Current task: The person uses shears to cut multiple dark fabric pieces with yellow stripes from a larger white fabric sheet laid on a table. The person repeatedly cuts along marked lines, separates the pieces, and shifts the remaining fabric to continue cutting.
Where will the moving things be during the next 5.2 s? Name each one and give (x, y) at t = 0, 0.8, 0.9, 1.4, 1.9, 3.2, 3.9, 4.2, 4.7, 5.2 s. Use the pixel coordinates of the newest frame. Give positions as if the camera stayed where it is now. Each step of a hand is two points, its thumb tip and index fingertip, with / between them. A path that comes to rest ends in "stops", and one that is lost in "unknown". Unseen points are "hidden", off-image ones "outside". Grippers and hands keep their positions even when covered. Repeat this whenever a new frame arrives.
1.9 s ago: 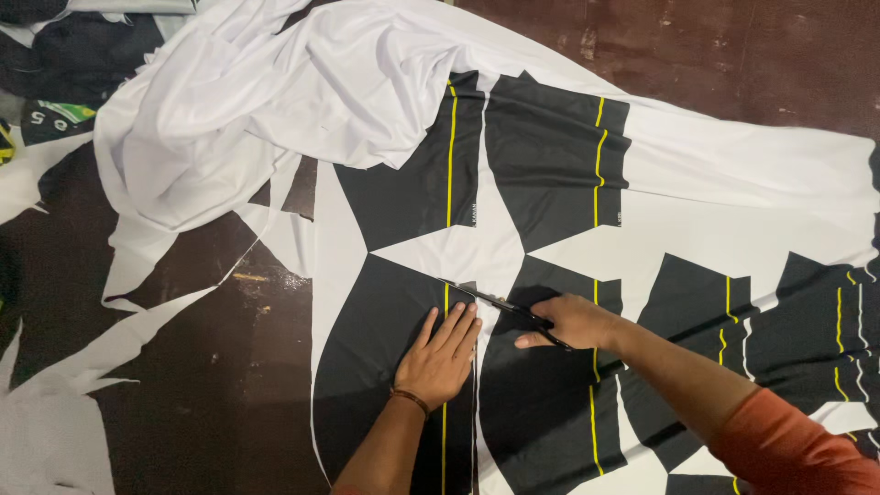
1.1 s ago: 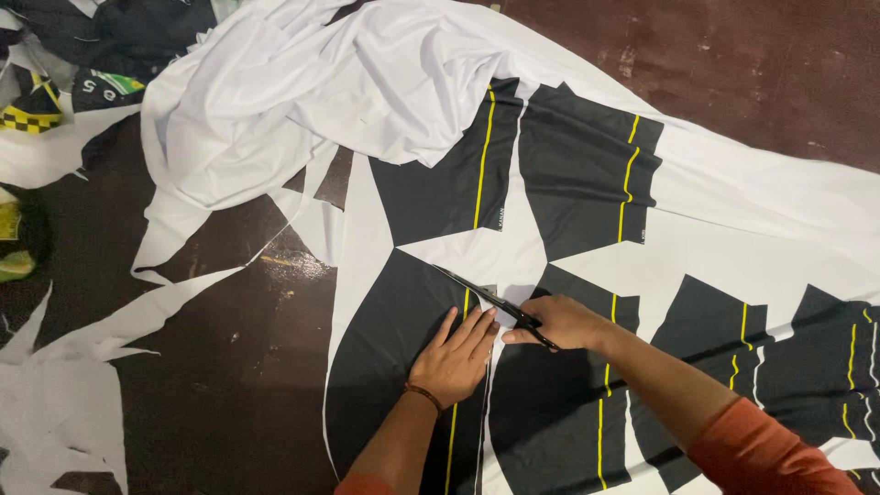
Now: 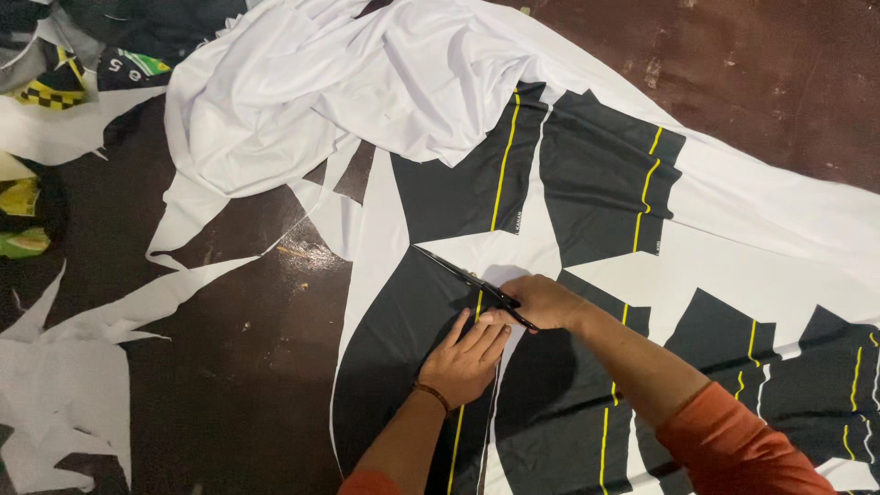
black shears: (488, 290) (499, 476) outside outside (310, 454) (312, 414) (318, 390) (321, 377) (335, 354) (328, 350)
left hand: (500, 355)/(510, 330) (450, 357)/(460, 326) (362, 353)/(373, 334) (318, 360)/(332, 340) (343, 347)/(347, 343) (338, 355)/(343, 351) (321, 352)/(328, 350) (316, 350)/(322, 347) (353, 285)/(366, 243) (344, 282)/(354, 234)
right hand: (487, 321)/(507, 318) outside outside outside (286, 460)/(287, 486) (282, 414)/(282, 442) (289, 388)/(286, 420) (298, 369)/(294, 401) (307, 348)/(303, 382) (300, 349)/(300, 376)

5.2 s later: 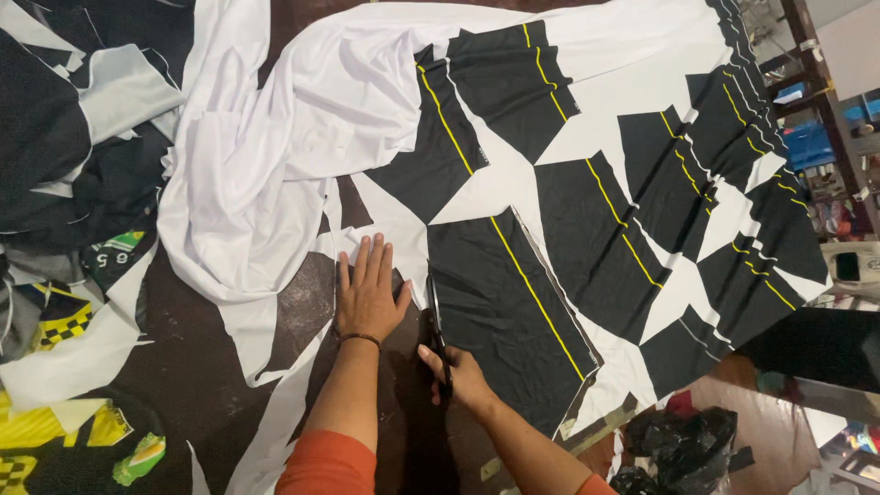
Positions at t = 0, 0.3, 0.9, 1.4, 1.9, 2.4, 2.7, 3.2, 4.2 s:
black shears: (437, 334) (436, 325) (435, 307) (440, 303) (560, 368) (527, 415) (575, 396) (614, 308) (660, 422)
large white fabric sheet with dark printed panels: (568, 146) (568, 146) (568, 146) (568, 146) (568, 146) (568, 146) (568, 146) (588, 140) (585, 188)
dark fabric piece with yellow stripe: (505, 313) (505, 313) (505, 313) (505, 313) (499, 314) (417, 378) (301, 343) (10, 257) (10, 257)
left hand: (409, 282)/(389, 243) (406, 282)/(387, 242) (405, 281)/(384, 241) (399, 278)/(382, 239) (450, 341)/(458, 312) (378, 382)/(379, 366) (295, 355)/(279, 340) (430, 294)/(426, 269) (540, 419)/(534, 384)
right hand: (420, 349)/(433, 368) (413, 329)/(426, 356) (415, 317)/(430, 343) (421, 314)/(436, 338) (541, 390)/(560, 387) (512, 451)/(532, 460) (563, 427)/(567, 417) (636, 333)/(638, 320) (669, 443)/(677, 456)

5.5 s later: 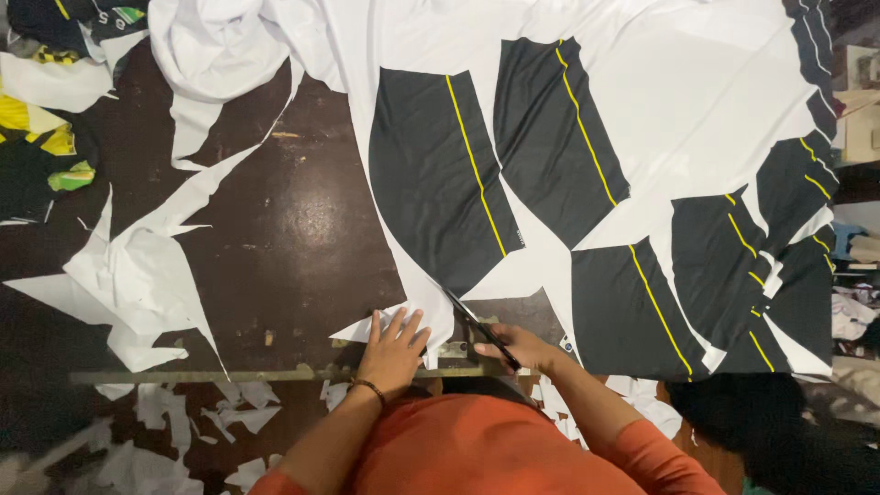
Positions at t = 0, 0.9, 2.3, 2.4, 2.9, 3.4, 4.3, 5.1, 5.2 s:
black shears: (481, 327) (459, 309) (400, 267) (399, 264) (398, 282) (431, 348) (503, 358) (433, 336) (430, 338)
large white fabric sheet with dark printed panels: (557, 144) (557, 144) (557, 144) (557, 144) (557, 144) (549, 141) (557, 120) stops
pointed white fabric scrap: (413, 316) (413, 316) (379, 321) (376, 320) (228, 240) (291, 193) stops
left hand: (419, 362)/(427, 332) (414, 365)/(423, 337) (383, 364)/(384, 354) (383, 368)/(381, 357) (254, 273)/(248, 256) (344, 111)/(350, 87) (435, 307)/(458, 281) (431, 311)/(456, 287) (431, 311)/(455, 287)
right hand: (470, 351)/(489, 353) (446, 328)/(462, 329) (390, 291)/(409, 301) (389, 285)/(408, 298) (387, 295)/(401, 312) (419, 367)/(438, 380) (486, 368)/(481, 379) (411, 329)/(405, 350) (411, 329)/(413, 345)

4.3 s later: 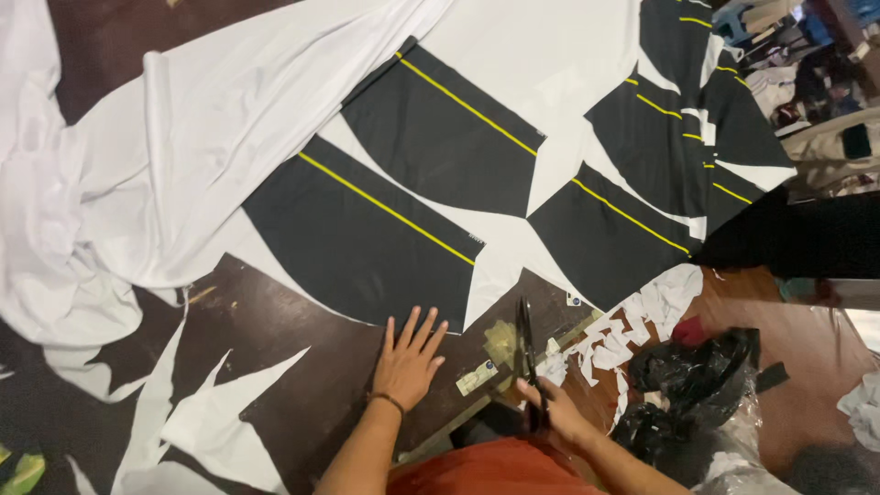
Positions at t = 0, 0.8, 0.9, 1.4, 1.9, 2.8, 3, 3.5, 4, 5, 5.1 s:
black shears: (528, 360) (456, 385) (454, 387) (458, 374) (461, 360) (464, 337) (466, 330) (465, 327) (448, 306) (447, 294) (447, 305)
left hand: (442, 358)/(446, 322) (441, 363)/(447, 328) (440, 362)/(447, 328) (441, 363)/(449, 327) (441, 363)/(448, 331) (437, 365)/(447, 332) (436, 365)/(447, 333) (440, 364)/(445, 335) (356, 325)/(355, 295) stops
right hand: (519, 382)/(521, 390) (433, 394)/(440, 413) (433, 395)/(444, 400) (438, 379)/(444, 397) (431, 366)/(440, 390) (439, 340)/(447, 362) (441, 333)/(447, 356) (444, 331)/(448, 353) (431, 302)/(429, 326) (433, 284)/(428, 298) (436, 295)/(432, 319)

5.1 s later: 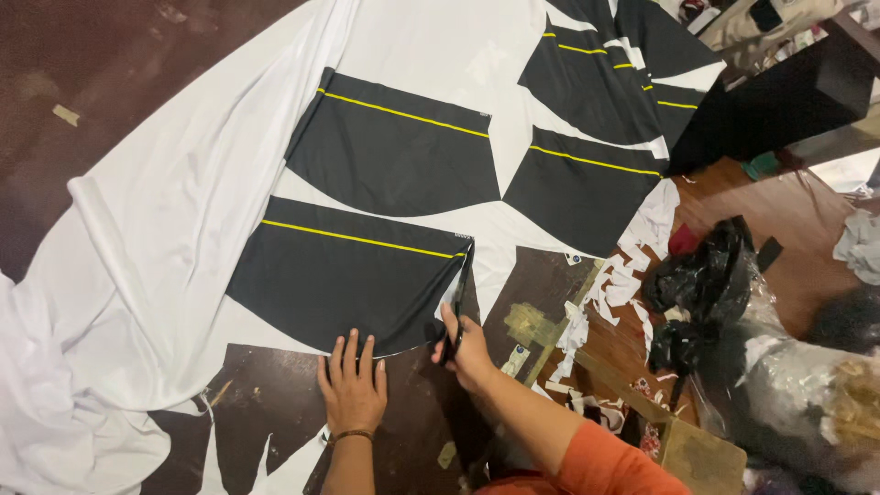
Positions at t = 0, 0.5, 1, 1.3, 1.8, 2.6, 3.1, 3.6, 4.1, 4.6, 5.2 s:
black shears: (457, 308) (561, 191) (608, 206) (582, 269) (576, 265) (586, 256) (573, 262) (563, 262) (549, 260) (531, 255) (503, 251)
large white fabric sheet with dark printed panels: (392, 143) (384, 141) (425, 155) (421, 165) stops
left hand: (381, 362)/(370, 337) (435, 336)/(425, 307) (514, 343)/(493, 324) (537, 313)/(517, 286) (551, 319)/(534, 291) (558, 315)/(542, 289) (553, 313)/(537, 288) (556, 312)/(540, 288) (553, 315)/(535, 290) (548, 315)/(530, 295) (495, 294)/(463, 269)
right hand: (443, 303)/(447, 327) (570, 207)/(579, 193) (615, 235)/(628, 223) (604, 291)/(616, 282) (599, 284)/(605, 282) (605, 276)/(615, 272) (590, 283)/(587, 276) (571, 284)/(577, 275) (559, 283)/(567, 273) (543, 280)/(552, 273) (519, 273)/(530, 265)

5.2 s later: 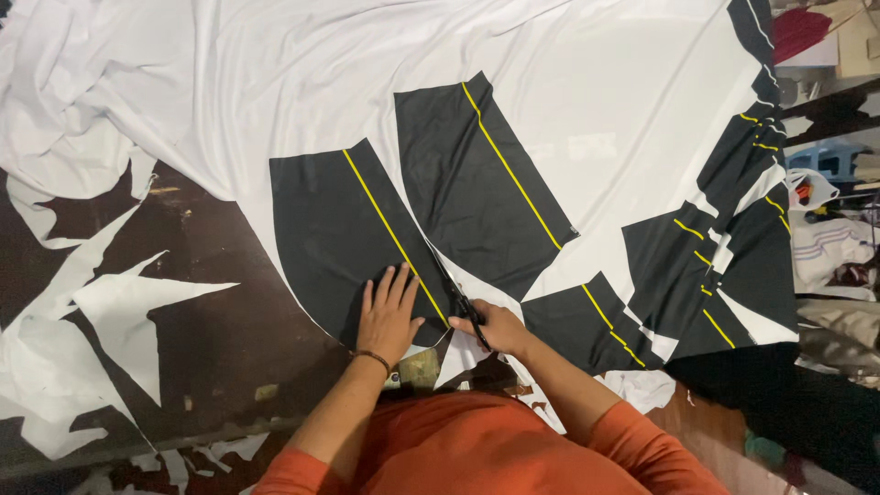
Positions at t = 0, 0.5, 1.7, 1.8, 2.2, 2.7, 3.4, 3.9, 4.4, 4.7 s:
black shears: (457, 296) (446, 277) (433, 257) (432, 254) (425, 240) (418, 230) (402, 204) (396, 194) (422, 155) (430, 107)
left hand: (420, 320)/(416, 278) (413, 322)/(412, 278) (411, 319)/(410, 276) (411, 319)/(410, 276) (413, 322)/(411, 272) (393, 211)/(376, 175) (395, 212)/(384, 176) (392, 214)/(384, 177) (393, 209)/(386, 177) (393, 205)/(382, 174)
right hand: (448, 323)/(468, 327) (434, 303)/(456, 311) (420, 280)/(445, 292) (415, 272)/(439, 285) (407, 258)/(432, 274) (404, 252)/(427, 265) (390, 225)/(411, 239) (379, 212)/(405, 229) (427, 169)/(447, 177) (448, 118)/(468, 104)

